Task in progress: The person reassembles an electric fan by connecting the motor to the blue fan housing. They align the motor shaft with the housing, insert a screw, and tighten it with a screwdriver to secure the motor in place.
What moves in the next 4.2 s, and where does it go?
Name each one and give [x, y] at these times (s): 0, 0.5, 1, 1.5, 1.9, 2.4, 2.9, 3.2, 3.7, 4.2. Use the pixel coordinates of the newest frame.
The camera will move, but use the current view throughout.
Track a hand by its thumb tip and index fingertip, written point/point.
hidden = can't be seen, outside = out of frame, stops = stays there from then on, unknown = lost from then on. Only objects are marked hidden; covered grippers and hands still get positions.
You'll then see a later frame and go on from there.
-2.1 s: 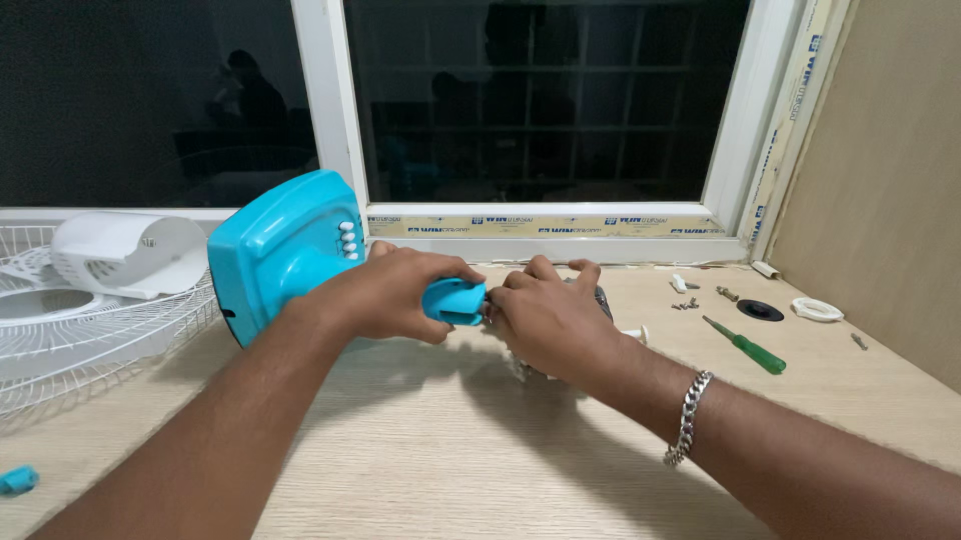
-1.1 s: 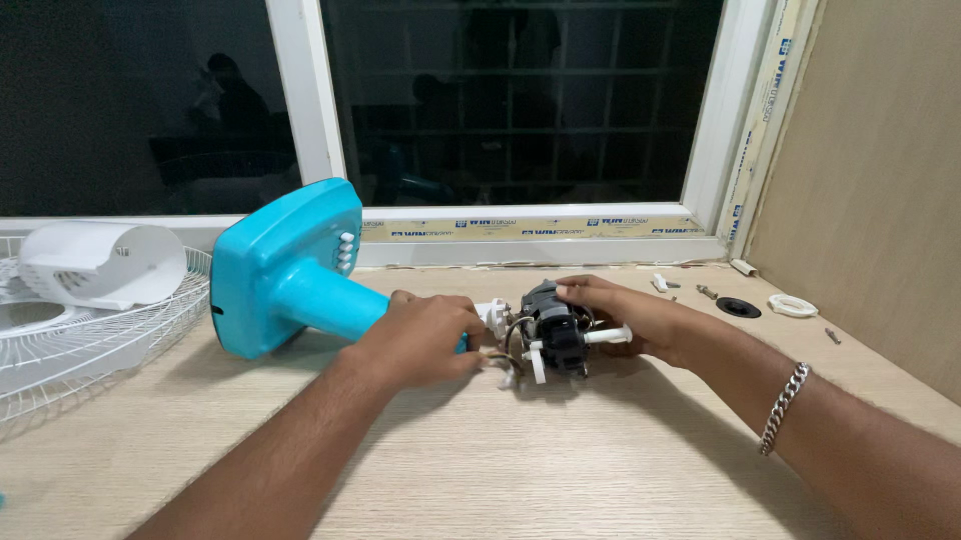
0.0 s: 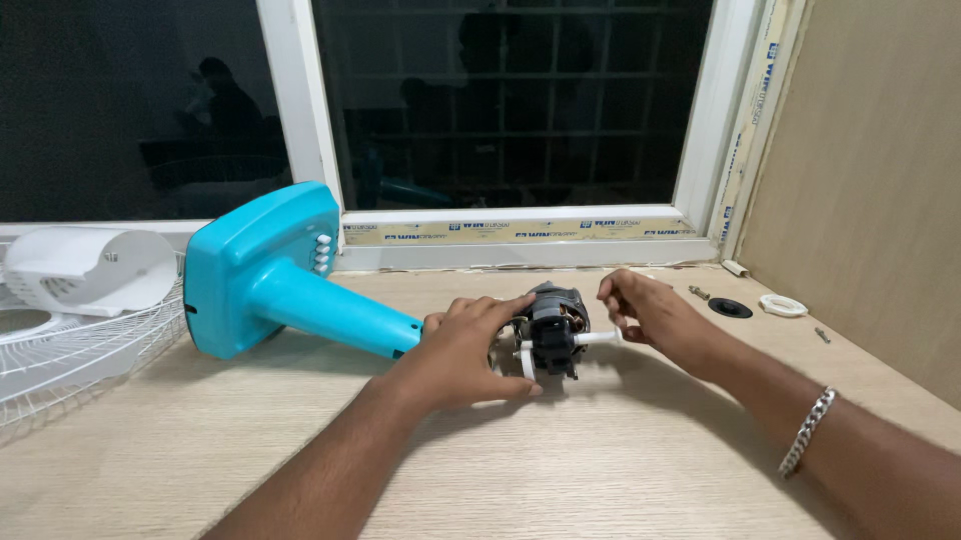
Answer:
fan motor with black gearbox: [553, 328] [528, 320] [530, 320] [556, 318] [555, 313] [554, 310] [550, 315] [562, 318] stops
left hand: [528, 403]/[528, 300] [480, 349]/[495, 308] [478, 362]/[495, 319] [508, 386]/[507, 329] [491, 374]/[441, 278] [465, 343]/[445, 289] [477, 335]/[473, 285] [566, 378]/[535, 290] [577, 380]/[527, 288] [564, 369]/[529, 284]
right hand: [620, 272]/[602, 310] [557, 350]/[549, 341] [548, 357]/[549, 342] [619, 308]/[601, 310] [611, 294]/[601, 304] [611, 294]/[604, 311] [603, 295]/[594, 306] [668, 280]/[675, 278] [694, 306]/[687, 299] [677, 299]/[663, 296]

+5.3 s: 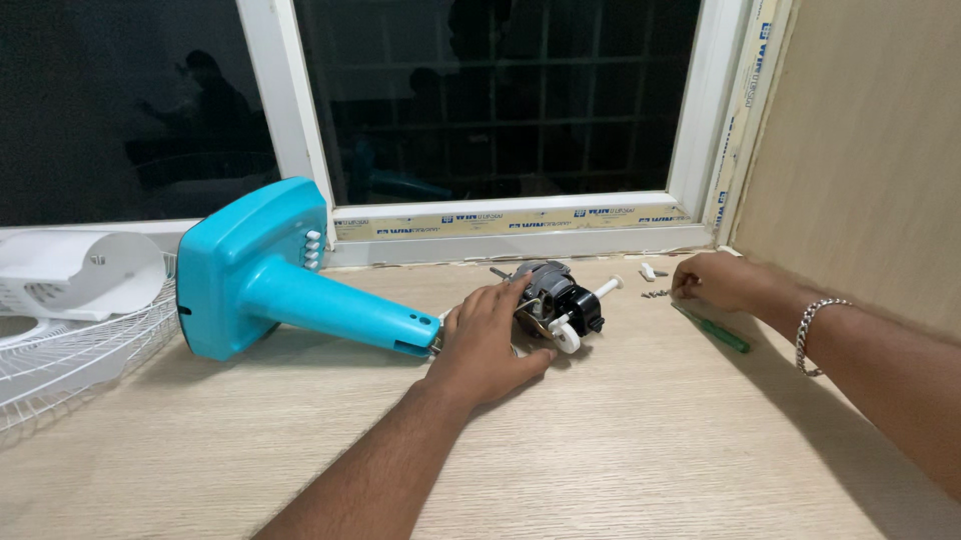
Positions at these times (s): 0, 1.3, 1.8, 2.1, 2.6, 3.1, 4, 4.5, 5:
small metal screw: [671, 293] hidden [560, 295] [559, 296] [556, 299] [554, 301] hidden hidden hidden
left hand: [547, 362]/[522, 277] [557, 368]/[541, 278] [556, 369]/[543, 280] [546, 373]/[548, 280] [547, 371]/[545, 284] [549, 361]/[541, 283] [553, 357]/[548, 287] [555, 339]/[553, 286] [546, 341]/[547, 284]
right hand: [687, 291]/[679, 294] [582, 274]/[571, 262] [564, 309]/[562, 292] [569, 313]/[566, 299] [569, 309]/[570, 303] [566, 309]/[574, 296] [564, 300]/[586, 273] [571, 296]/[588, 291] [559, 293]/[579, 291]

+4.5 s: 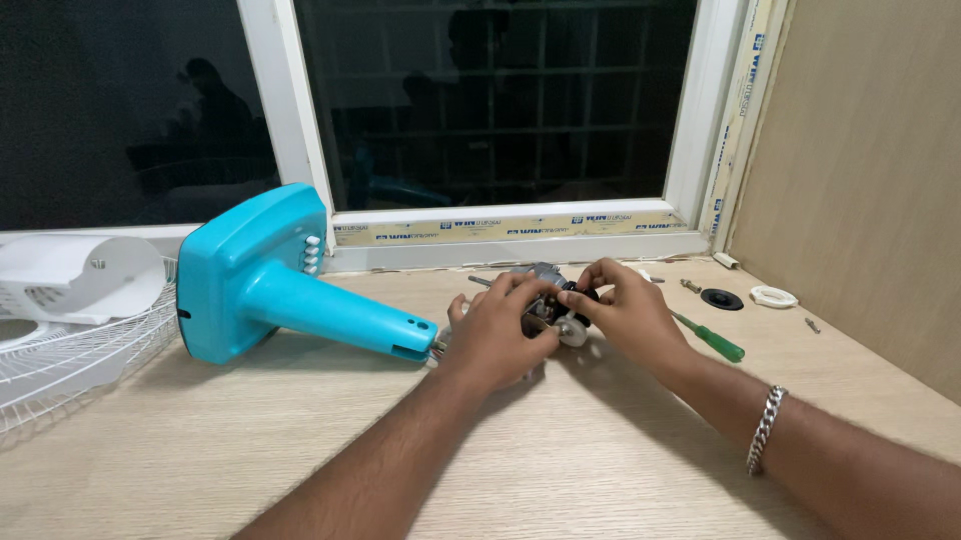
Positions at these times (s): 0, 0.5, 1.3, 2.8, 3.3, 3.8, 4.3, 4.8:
left hand: [549, 342]/[548, 290] [540, 343]/[541, 287] [537, 358]/[536, 278] [562, 357]/[538, 269] [553, 358]/[533, 272] [562, 349]/[520, 279] [560, 346]/[516, 265] [554, 339]/[508, 261]
right hand: [565, 299]/[581, 295] [553, 296]/[572, 295] [563, 306]/[573, 296] [581, 274]/[584, 277] [578, 258]/[571, 248] [533, 276]/[537, 270] [538, 283]/[539, 283] [532, 275]/[541, 273]

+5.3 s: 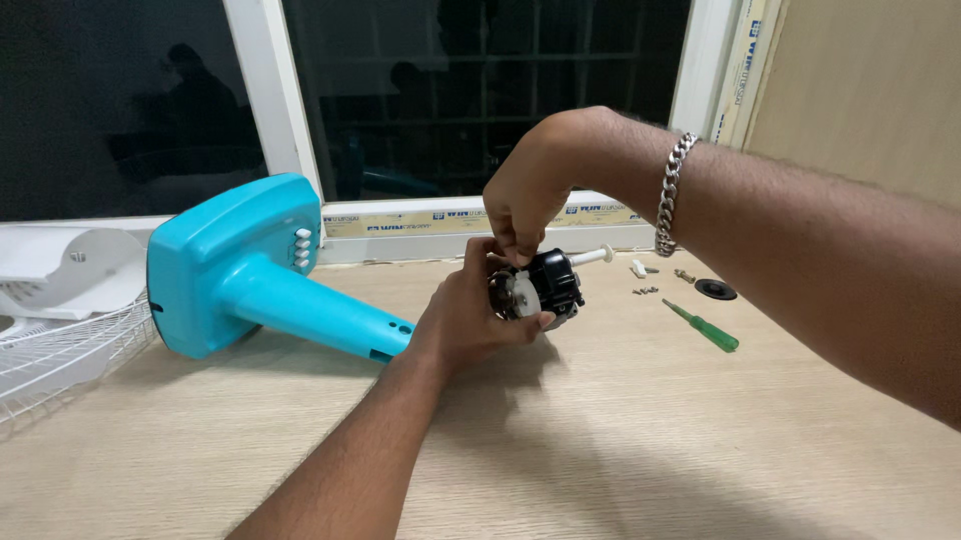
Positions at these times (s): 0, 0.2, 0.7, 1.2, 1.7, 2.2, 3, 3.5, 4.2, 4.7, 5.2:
green screwdriver: [706, 327] [706, 327] [706, 327] [706, 327] [706, 327] [706, 327] [704, 322] [629, 146] [574, 212] [565, 216] [560, 222]
right hand: [525, 261]/[533, 261] [524, 261]/[538, 261] [528, 264]/[522, 262] [535, 270]/[530, 262] [535, 274]/[521, 260] [517, 246]/[524, 231] [702, 328]/[720, 324] [644, 140]/[631, 146] [567, 192]/[581, 184] [539, 209]/[562, 188] [531, 223]/[545, 176]

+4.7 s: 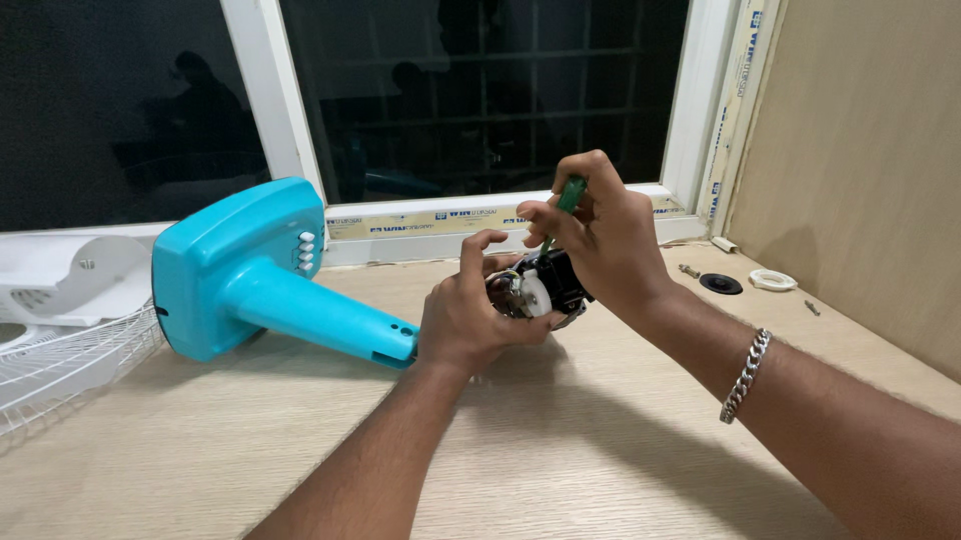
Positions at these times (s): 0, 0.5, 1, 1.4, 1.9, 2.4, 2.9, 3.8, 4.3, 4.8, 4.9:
green screwdriver: [562, 213] [556, 219] [537, 233] [543, 222] [537, 213] [543, 206] [530, 226] [523, 245] [519, 240] [511, 252] [511, 244]
left hand: [559, 321]/[500, 236] [554, 319]/[497, 235] [555, 319]/[497, 234] [556, 303]/[502, 242] [550, 299]/[492, 238] [555, 306]/[492, 237] [552, 310]/[492, 236] stops
right hand: [536, 207]/[559, 185] [528, 222]/[541, 174] [540, 228]/[520, 205] [541, 240]/[531, 206] [538, 214]/[515, 181] [532, 218]/[515, 171] [534, 242]/[510, 206] [533, 234]/[502, 207] [518, 238]/[498, 204] [528, 233]/[499, 207] [536, 232]/[508, 207]

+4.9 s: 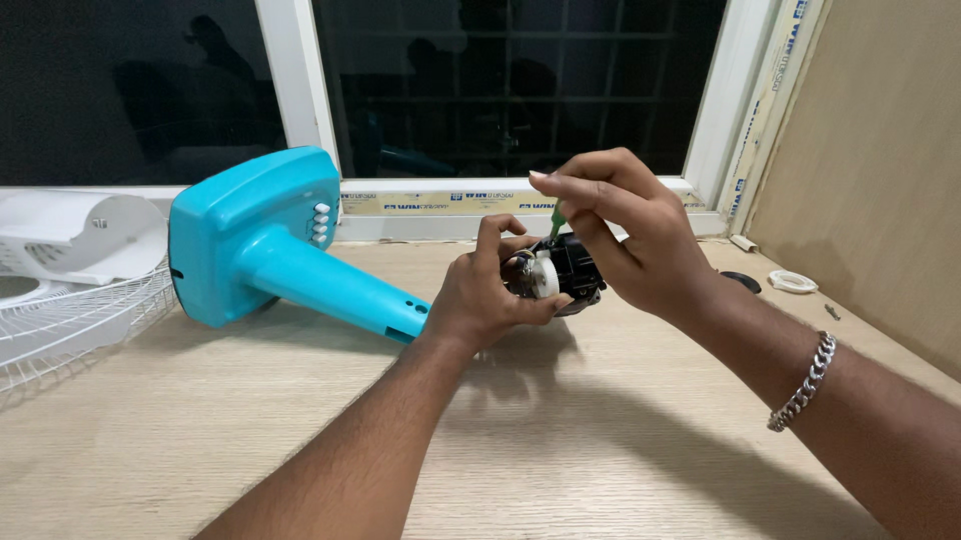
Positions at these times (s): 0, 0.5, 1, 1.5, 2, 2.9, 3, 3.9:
right hand: [568, 214]/[542, 185] [550, 229]/[526, 198] [555, 220]/[536, 196] [568, 217]/[545, 187] [556, 230]/[528, 194] [562, 220]/[556, 197] [560, 222]/[551, 197] [540, 256]/[545, 230]

